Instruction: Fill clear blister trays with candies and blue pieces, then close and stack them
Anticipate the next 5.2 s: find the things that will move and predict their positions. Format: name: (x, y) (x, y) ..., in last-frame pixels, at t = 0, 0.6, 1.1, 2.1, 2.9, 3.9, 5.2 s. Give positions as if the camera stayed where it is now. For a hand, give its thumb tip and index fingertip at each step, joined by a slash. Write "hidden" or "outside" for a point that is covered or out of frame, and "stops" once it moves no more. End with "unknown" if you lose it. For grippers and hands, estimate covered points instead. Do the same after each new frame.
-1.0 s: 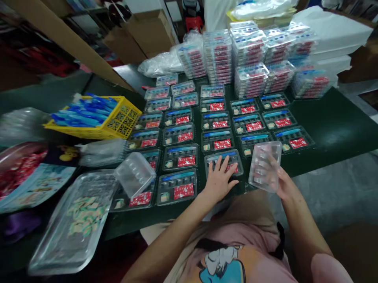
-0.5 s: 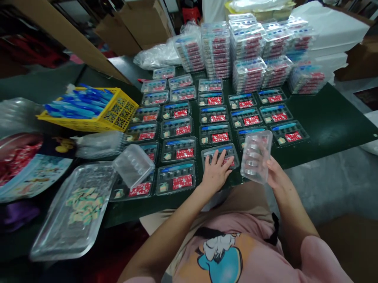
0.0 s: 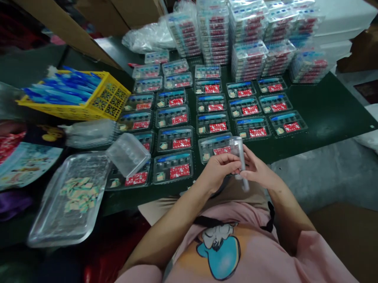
thin stack of clear blister lids: (240, 163) (234, 163) (258, 144) (257, 146) (241, 147) (250, 143) (265, 140)
clear blister lid: hidden hidden (208, 101) (213, 120) stops
clear blister lid: hidden hidden hidden hidden hidden (231, 129) (214, 95)
left hand: (244, 164)/(241, 163) (239, 162)/(235, 166) (202, 117)/(203, 117) (224, 125)/(221, 116) (247, 148)/(244, 149) (226, 131)/(222, 134) (218, 102)/(217, 95)
right hand: (240, 174)/(239, 143) (237, 174)/(232, 146) (269, 146)/(256, 132) (269, 147)/(255, 133) (241, 156)/(239, 133) (260, 144)/(247, 132) (279, 138)/(262, 128)

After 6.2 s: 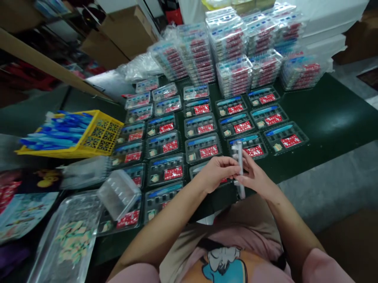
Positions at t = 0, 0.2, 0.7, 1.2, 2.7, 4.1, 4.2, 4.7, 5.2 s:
thin stack of clear blister lids: (239, 169) (238, 173) (235, 177) (236, 175) (246, 159) (247, 135) stops
clear blister lid: hidden hidden hidden hidden (220, 154) (205, 190) (206, 190) (207, 187) (207, 190)
left hand: (244, 170)/(239, 171) (242, 175)/(239, 175) (241, 177)/(236, 178) (243, 178)/(238, 177) (213, 163)/(207, 163) (207, 193)/(206, 194) (207, 193)/(207, 193) (210, 191)/(208, 193) (198, 186)/(198, 186)
right hand: (236, 178)/(240, 148) (237, 184)/(237, 154) (237, 187)/(232, 158) (237, 185)/(233, 155) (240, 169)/(252, 141) (208, 204)/(201, 173) (209, 205)/(201, 173) (212, 199)/(202, 172) (210, 206)/(206, 170)

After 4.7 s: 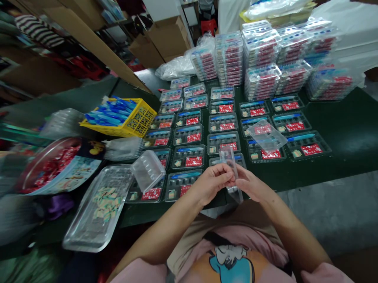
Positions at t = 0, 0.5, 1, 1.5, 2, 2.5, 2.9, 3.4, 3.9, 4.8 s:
clear blister lid: (230, 172) (229, 176) (228, 172) (232, 176) (234, 173) (217, 166) (200, 192) (192, 193) (195, 187) (200, 180)
left hand: (235, 174)/(230, 177) (226, 168)/(222, 170) (228, 170)/(223, 171) (228, 172)/(224, 178) (223, 162)/(219, 163) (210, 163)/(209, 165) (207, 183)/(195, 188) (197, 183)/(188, 187) (201, 176)/(191, 181) (203, 169)/(195, 174)
right hand: (235, 183)/(224, 161) (229, 191)/(227, 160) (226, 187)/(230, 156) (234, 181)/(231, 158) (246, 174)/(229, 164) (224, 167)/(224, 159) (194, 174)/(203, 169) (187, 175)/(197, 168) (191, 170)/(200, 163) (196, 164)/(203, 158)

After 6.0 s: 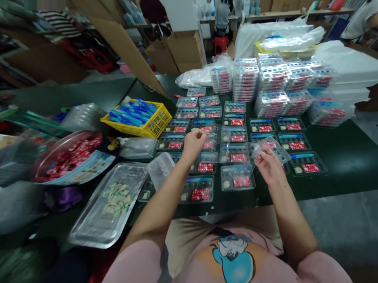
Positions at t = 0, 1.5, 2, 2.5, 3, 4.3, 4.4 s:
clear blister lid: (246, 158) (253, 167) (251, 168) (252, 167) (251, 166) (269, 154) (258, 136)
clear blister lid: (208, 138) (230, 95) (235, 111) (233, 119) stops
left hand: (206, 136)/(205, 140) (228, 104)/(232, 104) (232, 104)/(231, 101) (231, 112)/(232, 111) (238, 122)/(237, 115) (263, 142)/(262, 136) (255, 127)/(251, 117)
right hand: (260, 153)/(264, 149) (260, 158)/(260, 158) (259, 158)/(258, 159) (260, 160)/(258, 160) (260, 156)/(260, 156) (281, 160)/(280, 149) (289, 158)/(291, 149)

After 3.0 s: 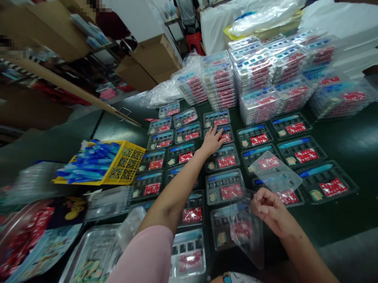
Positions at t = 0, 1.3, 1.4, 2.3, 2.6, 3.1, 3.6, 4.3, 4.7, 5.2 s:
thin stack of clear blister lids: (276, 173) (276, 173) (276, 173) (276, 173) (276, 173) (278, 172) (255, 215) (229, 271) (229, 275) (232, 275)
clear blister lid: (248, 230) (272, 198) (252, 163) (259, 133) (259, 133) (257, 136) stops
left hand: (225, 139)/(222, 129) (259, 184)/(257, 168) (243, 155)/(237, 138) (258, 136)/(252, 126) (265, 140)/(256, 128) (270, 164)/(265, 151) (271, 272)/(258, 213) outside outside outside
right hand: (259, 209)/(259, 203) (294, 208)/(288, 185) (306, 201)/(304, 181) (317, 202)/(313, 190) (310, 193)/(311, 179) (292, 181)/(294, 168) (277, 231)/(273, 211) outside/(225, 243) outside/(225, 252) outside/(226, 256)

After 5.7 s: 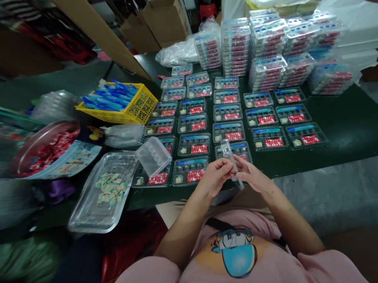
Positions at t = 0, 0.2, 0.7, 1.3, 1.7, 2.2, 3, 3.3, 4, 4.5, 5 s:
thin stack of clear blister lids: (231, 164) (230, 165) (233, 160) (221, 146) (225, 145) (240, 147) (259, 114) (259, 115) (258, 116) (256, 120) (256, 120)
left hand: (234, 164)/(232, 169) (234, 165)/(233, 168) (225, 160)/(223, 165) (212, 148)/(209, 156) (216, 148)/(213, 155) (236, 154)/(234, 158) (232, 156)/(234, 157) (227, 154)/(228, 156) (182, 168)/(181, 168) unknown
right hand: (235, 175)/(228, 155) (236, 177)/(227, 157) (244, 168)/(232, 155) (278, 151)/(267, 131) (276, 149)/(263, 135) (246, 167)/(243, 131) (269, 114)/(259, 109) (257, 125)/(256, 114) (254, 123)/(254, 112) (185, 160)/(181, 149) (163, 163)/(161, 151)

